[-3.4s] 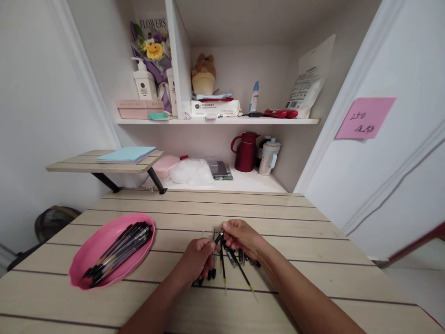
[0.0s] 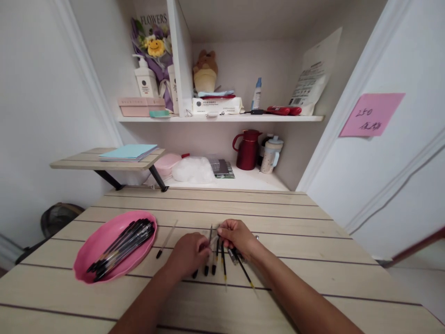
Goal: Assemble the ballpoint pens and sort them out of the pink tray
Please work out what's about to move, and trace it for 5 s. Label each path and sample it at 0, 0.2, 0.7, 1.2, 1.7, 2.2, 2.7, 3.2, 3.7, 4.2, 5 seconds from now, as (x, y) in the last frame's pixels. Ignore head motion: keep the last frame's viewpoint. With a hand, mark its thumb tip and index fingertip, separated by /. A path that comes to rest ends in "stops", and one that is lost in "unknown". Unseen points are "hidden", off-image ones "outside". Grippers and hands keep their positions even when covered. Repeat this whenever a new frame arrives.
clear pen barrel with black end: (207, 246) (192, 242) (193, 249) (193, 249) (193, 249) hidden hidden hidden hidden hidden hidden
clear pen barrel with black end: hidden hidden hidden hidden (129, 231) (215, 234) (207, 242) (208, 241) (209, 243) stops
clear and black pen cap: hidden hidden hidden hidden hidden (224, 221) (236, 219) hidden hidden hidden hidden
black pen grip: (220, 232) (236, 221) hidden hidden hidden hidden hidden hidden hidden hidden hidden
left hand: (207, 251)/(208, 252) (195, 245)/(196, 248) (180, 235)/(175, 222) (159, 228)/(159, 216) (134, 227)/(132, 229) (217, 243)/(217, 241) (212, 243)/(212, 242) (214, 247)/(212, 240) (214, 239)/(217, 247) (215, 242)/(216, 248) (212, 245)/(215, 250)
right hand: (218, 229)/(222, 232) (231, 217)/(233, 221) (228, 228)/(224, 226) (231, 224)/(228, 225) (231, 222)/(230, 224) (216, 223)/(216, 228) (235, 220)/(235, 218) (227, 222)/(230, 229) (220, 226)/(220, 229) (219, 227)/(221, 231) (234, 213)/(236, 210)

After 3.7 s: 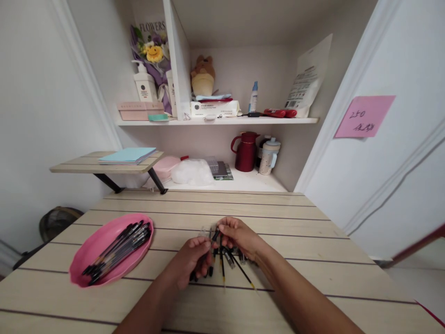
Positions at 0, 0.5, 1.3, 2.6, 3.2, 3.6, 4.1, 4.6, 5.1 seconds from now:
clear pen barrel with black end: (208, 245) (207, 247) (207, 247) (205, 248) (206, 245) (205, 246) (196, 260) (196, 260) hidden
clear pen barrel with black end: hidden hidden hidden hidden hidden hidden (118, 238) (139, 218) (201, 236)
black ink refill: hidden hidden (224, 228) (236, 260) (237, 268) stops
clear and black pen cap: hidden hidden hidden hidden hidden hidden hidden (145, 208) (209, 227)
left hand: (212, 241)/(216, 249) (213, 244)/(215, 250) (211, 247)/(213, 252) (209, 250)/(210, 252) (216, 250)/(213, 247) (207, 249)/(208, 251) (127, 235)/(124, 238) (143, 222)/(144, 220) (202, 241)/(206, 239)
right hand: (218, 227)/(219, 231) (217, 228)/(219, 233) (233, 215)/(234, 212) (231, 244)/(225, 232) (215, 236)/(218, 236) (231, 233)/(229, 231) (234, 227)/(232, 230) (230, 230)/(230, 234) (221, 231)/(222, 233)

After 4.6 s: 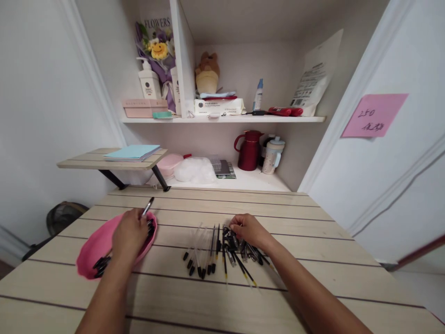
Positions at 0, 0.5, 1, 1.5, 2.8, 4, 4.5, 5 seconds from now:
clear pen barrel with black end: (143, 214) (204, 233) (206, 243) (206, 239) (208, 247) (196, 236) stops
clear and black pen cap: (149, 204) (212, 224) (232, 216) hidden hidden hidden hidden hidden
left hand: (147, 217)/(148, 216) (205, 238)/(209, 237) (211, 242)/(212, 250) (212, 245)/(211, 243) (215, 238)/(217, 253) (195, 241)/(194, 241) (192, 240)/(193, 239) (192, 239)/(196, 236)
right hand: (232, 228)/(232, 232) (224, 229)/(224, 231) (234, 214)/(235, 214) (230, 230)/(231, 230) (224, 233)/(224, 227) (244, 207)/(247, 208) (242, 234)/(239, 236) (233, 226)/(231, 227)

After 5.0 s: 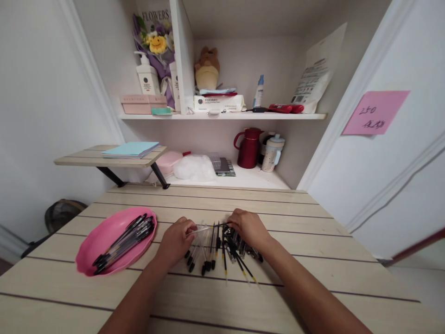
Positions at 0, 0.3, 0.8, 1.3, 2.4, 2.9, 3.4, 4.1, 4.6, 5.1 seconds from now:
clear pen barrel with black end: (196, 230) (185, 228) hidden hidden hidden hidden hidden hidden hidden hidden
clear pen barrel with black end: hidden (211, 247) (211, 247) (211, 247) hidden (204, 237) (211, 241) (206, 236) (207, 244) (207, 244)
black pen grip: hidden hidden hidden hidden hidden hidden (223, 231) (243, 220) (240, 224) hidden
left hand: (192, 236)/(195, 233) (185, 231)/(186, 229) (198, 238)/(197, 226) (196, 231)/(196, 220) (209, 246)/(210, 245) (203, 244)/(202, 246) (210, 244)/(211, 246) (205, 240)/(204, 247) (150, 222)/(149, 222) (148, 216)/(145, 217)
right hand: (232, 223)/(231, 224) (249, 223)/(246, 224) (226, 226)/(225, 229) (236, 208)/(233, 208) (237, 248)/(233, 245) (223, 249)/(221, 247) (227, 222)/(225, 226) (244, 214)/(247, 221) (242, 223)/(242, 229) (250, 214)/(248, 217)

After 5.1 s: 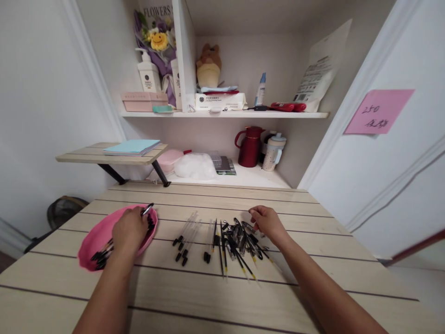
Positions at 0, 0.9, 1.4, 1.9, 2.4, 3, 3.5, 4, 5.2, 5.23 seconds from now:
clear pen barrel with black end: (141, 215) (205, 244) (208, 244) (211, 256) (212, 251) (212, 247) (208, 246) (190, 230) hidden hidden
black ink refill: hidden hidden hidden hidden hidden hidden (234, 224) (245, 233) hidden hidden
clear and black pen cap: (148, 208) (246, 211) (239, 223) hidden hidden hidden hidden hidden hidden hidden
left hand: (149, 214)/(147, 214) (215, 239)/(217, 244) (216, 242)/(216, 241) (220, 240)/(224, 249) (221, 238)/(224, 249) (219, 236)/(223, 246) (214, 235)/(219, 250) (195, 231)/(196, 234) (135, 224)/(132, 230) (135, 224)/(132, 230)
right hand: (251, 212)/(248, 216) (249, 208)/(249, 207) (242, 226)/(240, 226) (230, 229)/(231, 230) (231, 227)/(230, 223) (232, 224)/(232, 223) (247, 213)/(247, 210) (238, 217)/(241, 219) (235, 220)/(234, 225) (235, 220)/(234, 225)

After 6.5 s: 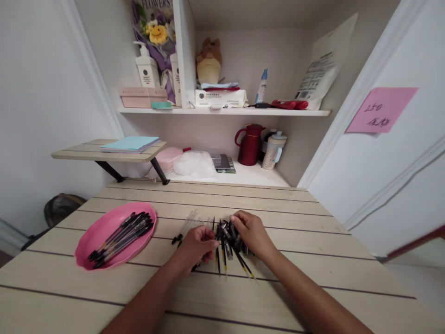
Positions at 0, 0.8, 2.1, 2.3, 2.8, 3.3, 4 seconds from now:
clear pen barrel with black end: (207, 243) (207, 253) (202, 243) (204, 239) (209, 242) (207, 239) (202, 231)
black ink refill: hidden hidden (222, 225) (223, 224) (238, 218) (253, 228) (256, 237)
left hand: (220, 244)/(214, 239) (219, 236)/(221, 250) (212, 236)/(213, 246) (215, 237)/(212, 245) (219, 239)/(218, 252) (219, 241)/(214, 245) (206, 233)/(206, 238)
right hand: (229, 221)/(231, 227) (227, 227)/(225, 226) (245, 223)/(247, 222) (244, 229)/(247, 230) (236, 216)/(238, 220) (248, 226)/(254, 229) (246, 225)/(247, 224)

